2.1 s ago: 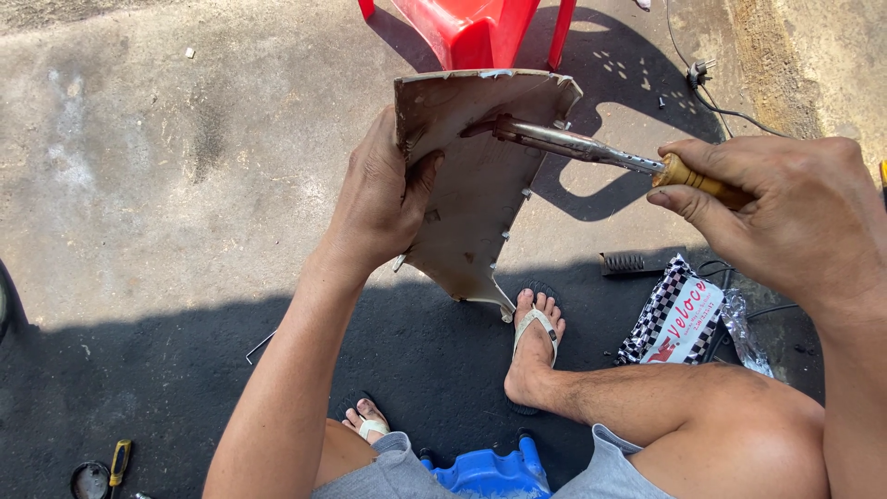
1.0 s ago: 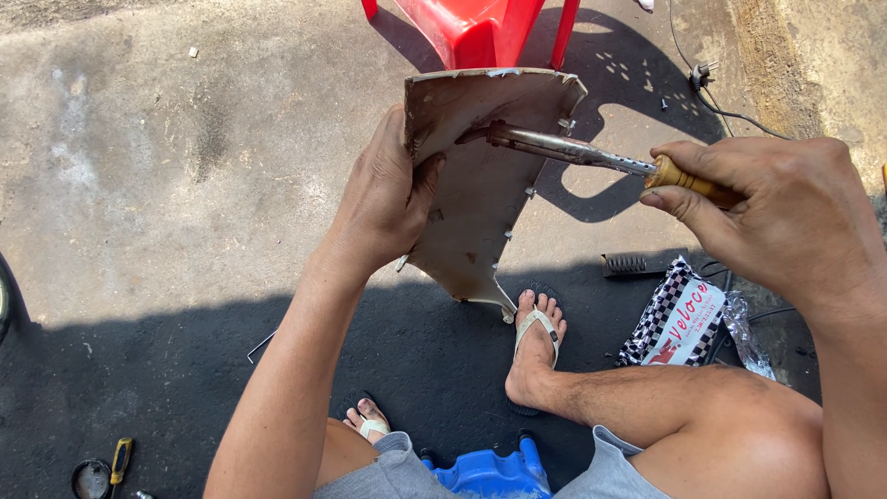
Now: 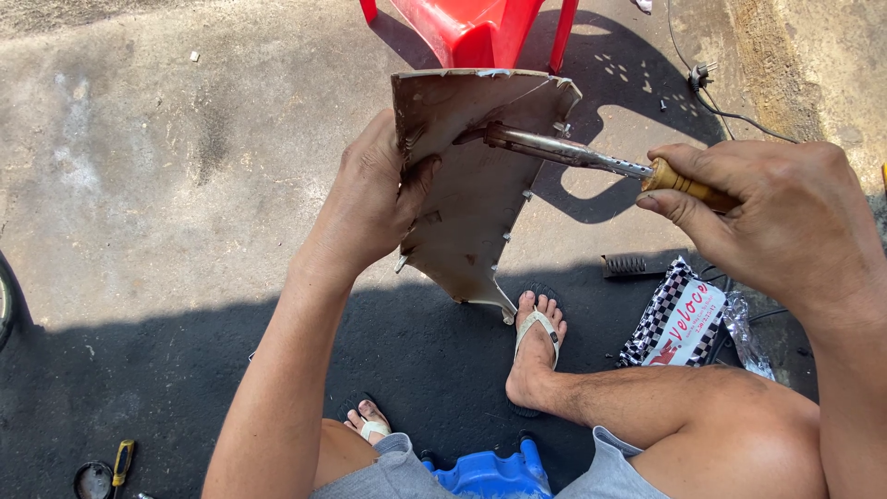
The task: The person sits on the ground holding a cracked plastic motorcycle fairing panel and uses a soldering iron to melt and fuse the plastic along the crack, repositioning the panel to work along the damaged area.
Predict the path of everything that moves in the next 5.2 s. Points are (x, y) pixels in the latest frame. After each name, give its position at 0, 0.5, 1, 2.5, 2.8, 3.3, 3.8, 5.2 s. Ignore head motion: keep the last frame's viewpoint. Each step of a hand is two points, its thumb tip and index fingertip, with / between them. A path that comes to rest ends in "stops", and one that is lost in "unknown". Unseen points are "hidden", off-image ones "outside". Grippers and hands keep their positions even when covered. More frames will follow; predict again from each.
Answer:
right hand: (662, 204)/(660, 160) (656, 205)/(654, 158) (662, 203)/(669, 161) (664, 208)/(671, 166) (658, 206)/(654, 161) (659, 204)/(658, 158) (660, 199)/(662, 150) (665, 193)/(668, 143)

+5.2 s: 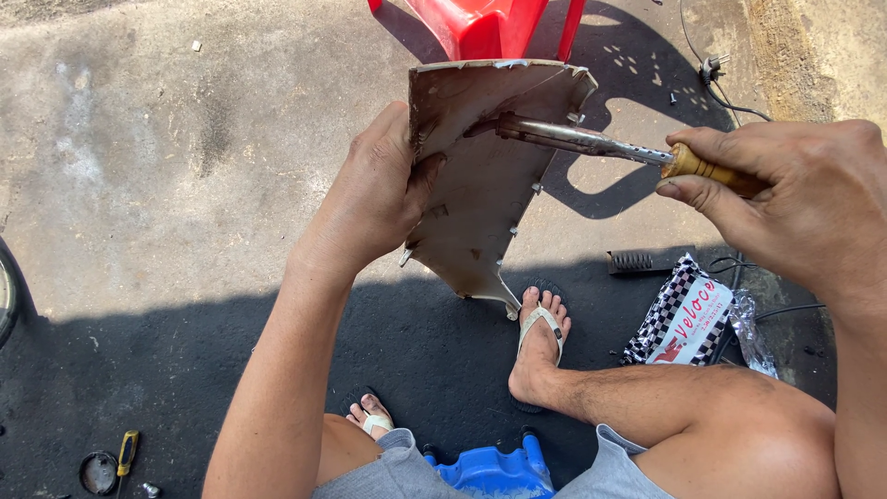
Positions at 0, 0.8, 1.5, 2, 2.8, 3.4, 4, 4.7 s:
beige plastic fairing panel: (482, 182) (483, 182) (484, 181) (484, 181) (484, 184) (483, 199) (474, 216) (441, 243)
soldering iron with wooden handle: (624, 150) (621, 145) (620, 147) (621, 150) (629, 158) (674, 112) (609, 105) (503, 97)
left hand: (429, 168)/(440, 131) (428, 168)/(440, 133) (429, 165)/(439, 135) (430, 167)/(437, 132) (429, 168)/(438, 131) (442, 173)/(446, 143) (431, 200)/(436, 172) (326, 290)/(426, 151)
right hand: (677, 188)/(681, 136) (683, 175)/(687, 127) (681, 179)/(684, 129) (679, 179)/(683, 132) (682, 187)/(686, 150) (628, 180)/(623, 191) (532, 170)/(550, 171) (470, 179)/(488, 175)

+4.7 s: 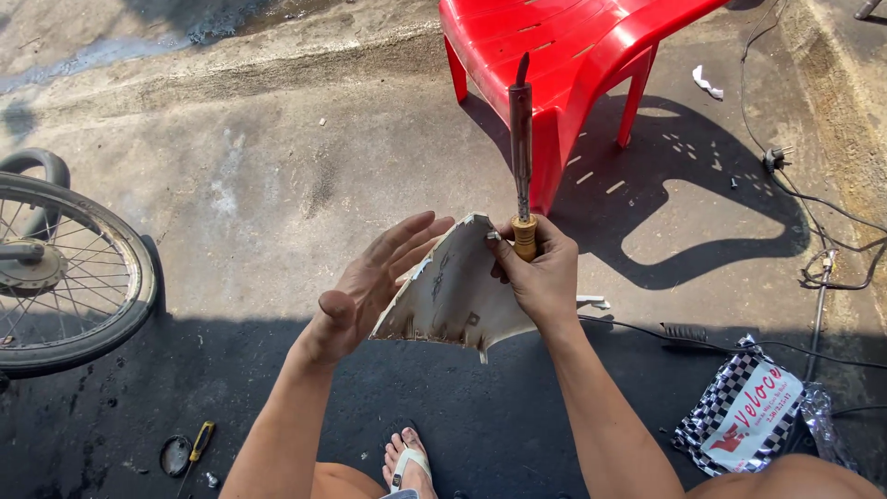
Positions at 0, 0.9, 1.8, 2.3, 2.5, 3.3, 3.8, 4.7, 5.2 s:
beige plastic fairing panel: (455, 292) (440, 298) (455, 285) (454, 279) (448, 275) (451, 273) stops
soldering iron with wooden handle: (521, 169) (503, 168) (515, 160) (508, 160) (516, 169) (482, 293) stops
left hand: (309, 311)/(436, 212) (324, 260)/(444, 213) (469, 363)/(447, 211) (421, 341)/(455, 208) (406, 322)/(447, 196) (422, 277)/(433, 208) (407, 288)/(439, 217) (407, 289)/(443, 221) (408, 289)/(448, 222)
right hand: (487, 238)/(504, 236) (462, 242)/(482, 243) (475, 225)/(493, 227) (476, 226)/(490, 226) (484, 226)/(490, 223) (484, 342)/(458, 346) (489, 344)/(472, 360) stops

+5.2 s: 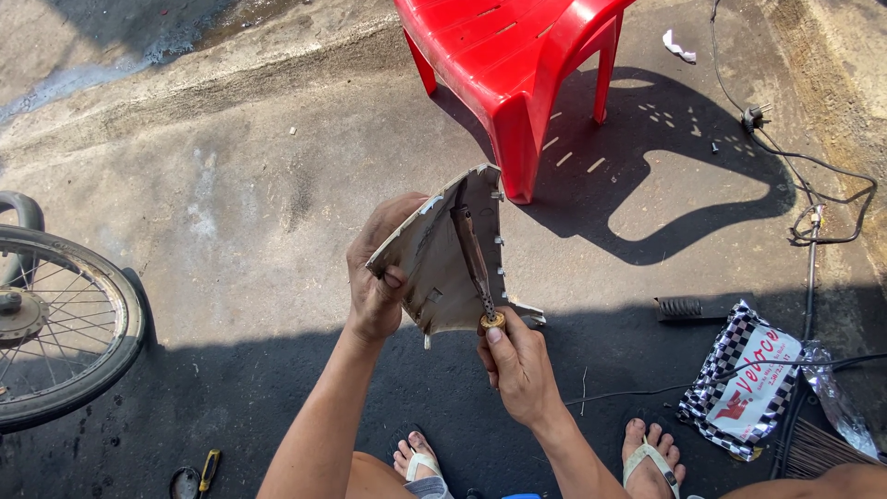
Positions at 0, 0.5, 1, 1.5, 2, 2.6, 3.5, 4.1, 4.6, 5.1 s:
soldering iron with wooden handle: (481, 277) (479, 278) (469, 282) (473, 281) (463, 289) (465, 289) (469, 285) (467, 284) (476, 278) (477, 278)
right hand: (491, 326)/(476, 340) (488, 328)/(474, 345) (481, 334)/(468, 351) (482, 335)/(467, 353) (472, 342)/(456, 361) (473, 342)/(455, 359) (479, 338)/(461, 357) (476, 338)/(460, 356) (483, 332)/(468, 350) (487, 332)/(470, 351)

